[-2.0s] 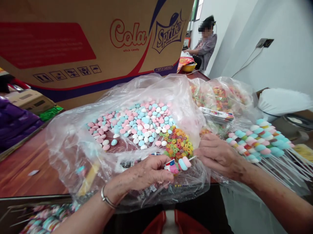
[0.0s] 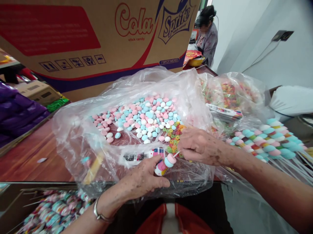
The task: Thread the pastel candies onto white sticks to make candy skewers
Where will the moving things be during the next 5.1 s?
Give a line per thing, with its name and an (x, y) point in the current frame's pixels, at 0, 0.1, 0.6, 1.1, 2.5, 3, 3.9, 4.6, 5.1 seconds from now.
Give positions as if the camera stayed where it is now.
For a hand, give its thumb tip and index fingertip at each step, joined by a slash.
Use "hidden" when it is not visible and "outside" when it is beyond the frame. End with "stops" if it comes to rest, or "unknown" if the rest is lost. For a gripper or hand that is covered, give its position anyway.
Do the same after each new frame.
pastel candy skewer: (161, 168) (161, 167) (161, 170) (162, 175) (163, 173) (163, 172) (158, 171) (162, 167) (159, 178)
clear printed candy wrapper: (148, 184) (146, 183) (150, 186) (154, 187) hidden (152, 184) (155, 175) (161, 169) (157, 182)
left hand: (174, 183)/(169, 168) (171, 178)/(167, 165) (172, 194)/(169, 175) (177, 186)/(176, 169) unknown
right hand: (182, 150)/(190, 158) (183, 150)/(190, 159) (178, 152)/(183, 155) (174, 159)/(181, 164) (178, 155)/(184, 159) (182, 154)/(189, 161) (170, 148)/(164, 143) (167, 155)/(171, 153) (174, 158)/(171, 164)

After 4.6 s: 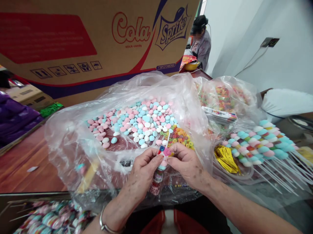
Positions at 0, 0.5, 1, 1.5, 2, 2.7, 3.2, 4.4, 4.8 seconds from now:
pastel candy skewer: (159, 172) (156, 184) (155, 187) (160, 176) (165, 167) (179, 183) (170, 178) (151, 196) (154, 175)
clear printed candy wrapper: (158, 174) (154, 188) (152, 190) (158, 179) (163, 169) (178, 186) (169, 183) (148, 197) (152, 175)
gold twist tie: hidden hidden hidden hidden hidden (198, 154) (180, 159) hidden hidden
left hand: (165, 155)/(162, 161) (167, 163)/(172, 173) (175, 168)/(168, 183) (173, 176)/(179, 182) (171, 166)/(168, 176) (189, 166)/(185, 174) (177, 158)/(173, 163) (169, 193)/(174, 191) (175, 166)/(178, 162)
right hand: (164, 160)/(168, 158) (171, 163)/(168, 169) (174, 178)/(163, 166) (183, 172)/(185, 177) (228, 156)/(228, 161) (209, 156)/(205, 160) (184, 161)/(185, 172) (184, 188)/(170, 184) (176, 143)/(173, 147)

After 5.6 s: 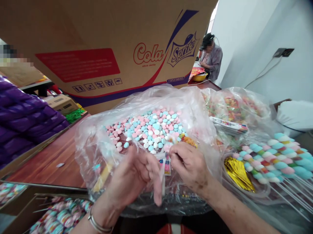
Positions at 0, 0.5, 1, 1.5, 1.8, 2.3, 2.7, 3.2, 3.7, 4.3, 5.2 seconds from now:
pastel candy skewer: (169, 143) (119, 155) hidden hidden hidden hidden hidden hidden hidden hidden hidden
clear printed candy wrapper: (169, 142) (118, 152) hidden hidden hidden hidden hidden hidden hidden hidden hidden
clear printed candy wrapper: hidden hidden (153, 166) (153, 166) (157, 166) (166, 171) (174, 174) (181, 176) (193, 177) (189, 175) (175, 176)
pastel candy skewer: hidden hidden hidden hidden hidden hidden hidden hidden hidden (301, 151) (208, 168)
left hand: (138, 146)/(161, 171) (129, 164)/(127, 166) (112, 182)/(107, 176) (152, 164)/(152, 170) (155, 165)/(154, 172) (172, 171)/(172, 167) (179, 172)/(176, 178) (180, 170)/(175, 177) (184, 173)/(184, 174) (182, 170)/(183, 177) (177, 175)/(170, 181)
right hand: (174, 156)/(169, 161) (155, 184)/(154, 196) (181, 165)/(178, 169) (180, 171)/(175, 173) (174, 166)/(170, 165) (179, 168)/(178, 173) (187, 165)/(188, 174) (190, 163)/(194, 175) (219, 167)/(218, 171) outside (248, 177)/(236, 171)

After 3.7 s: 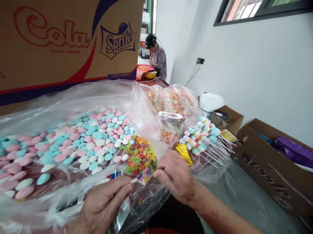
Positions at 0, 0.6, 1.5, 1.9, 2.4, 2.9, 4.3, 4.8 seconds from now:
clear printed candy wrapper: (130, 197) (123, 199) (95, 217) (97, 219) (89, 227) outside outside outside
pastel candy skewer: hidden (210, 129) (155, 170) (152, 183) (144, 187) (135, 200) (127, 227) (128, 206)
left hand: (133, 187)/(135, 187) (130, 184)/(133, 192) (121, 197)/(114, 209) (122, 199)/(116, 209) (122, 203)/(118, 209) (135, 222)/(137, 214) outside (134, 231)/(134, 210)
right hand: (161, 167)/(162, 170) (222, 146)/(219, 143) (184, 164)/(176, 163) (181, 167)/(173, 167) (169, 167)/(166, 173) (163, 170)/(167, 179) (157, 189)/(162, 198) (154, 172)/(161, 179)

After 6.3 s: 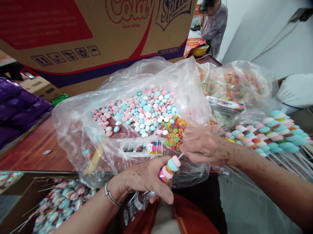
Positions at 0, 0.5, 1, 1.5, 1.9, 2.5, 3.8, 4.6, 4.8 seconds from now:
clear printed candy wrapper: (146, 196) (146, 193) (150, 179) (149, 187) (151, 183) (155, 184) (153, 182) (172, 162) (167, 160)
pastel candy skewer: (163, 177) (159, 178) (167, 166) (160, 176) (157, 175) (157, 182) (156, 179) (173, 161) (168, 158)
left hand: (177, 208)/(175, 176) (179, 169)/(177, 159) (164, 196)/(166, 182) (172, 193)/(171, 177) (173, 191)/(173, 173) (172, 152)/(172, 167) (173, 161)/(169, 172) (178, 165)/(179, 171) (175, 158)/(172, 166)
right hand: (184, 152)/(190, 159) (186, 153)/(188, 161) (192, 144)/(196, 151) (178, 159)/(182, 163) (178, 156)/(183, 162) (172, 150)/(163, 139) (178, 153)/(173, 159) (202, 154)/(200, 156) (230, 145)/(230, 151)

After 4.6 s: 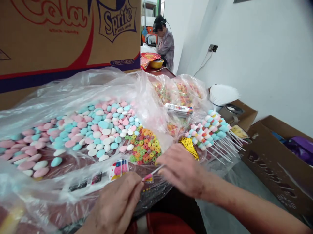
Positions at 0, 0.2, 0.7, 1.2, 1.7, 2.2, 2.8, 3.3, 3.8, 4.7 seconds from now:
clear printed candy wrapper: (135, 186) (130, 186) (132, 192) (133, 196) (133, 199) (147, 200) (134, 206) (133, 207) (133, 208) (111, 219)
pastel candy skewer: (137, 185) (131, 183) (133, 190) (134, 194) (134, 198) (148, 198) (135, 202) (134, 203) (133, 204) (114, 216)
gold twist tie: hidden hidden hidden hidden hidden (157, 164) (140, 169) (144, 170) (139, 171) hidden
left hand: (143, 188)/(145, 194) (138, 180)/(137, 191) (143, 177)/(139, 189) (145, 179)/(140, 191) (145, 181)/(139, 192) (157, 180)/(152, 190) (142, 171)/(140, 181) (143, 171)/(141, 177) (141, 169)/(141, 174) (137, 208)/(144, 206)
right hand: (164, 167)/(163, 168) (189, 147)/(190, 152) (194, 146)/(193, 150) (194, 148)/(193, 152) (195, 146)/(193, 148) (160, 162)/(156, 165) (151, 169)/(149, 175) (155, 168)/(152, 173) (152, 171)/(150, 175) (143, 202)/(143, 198)

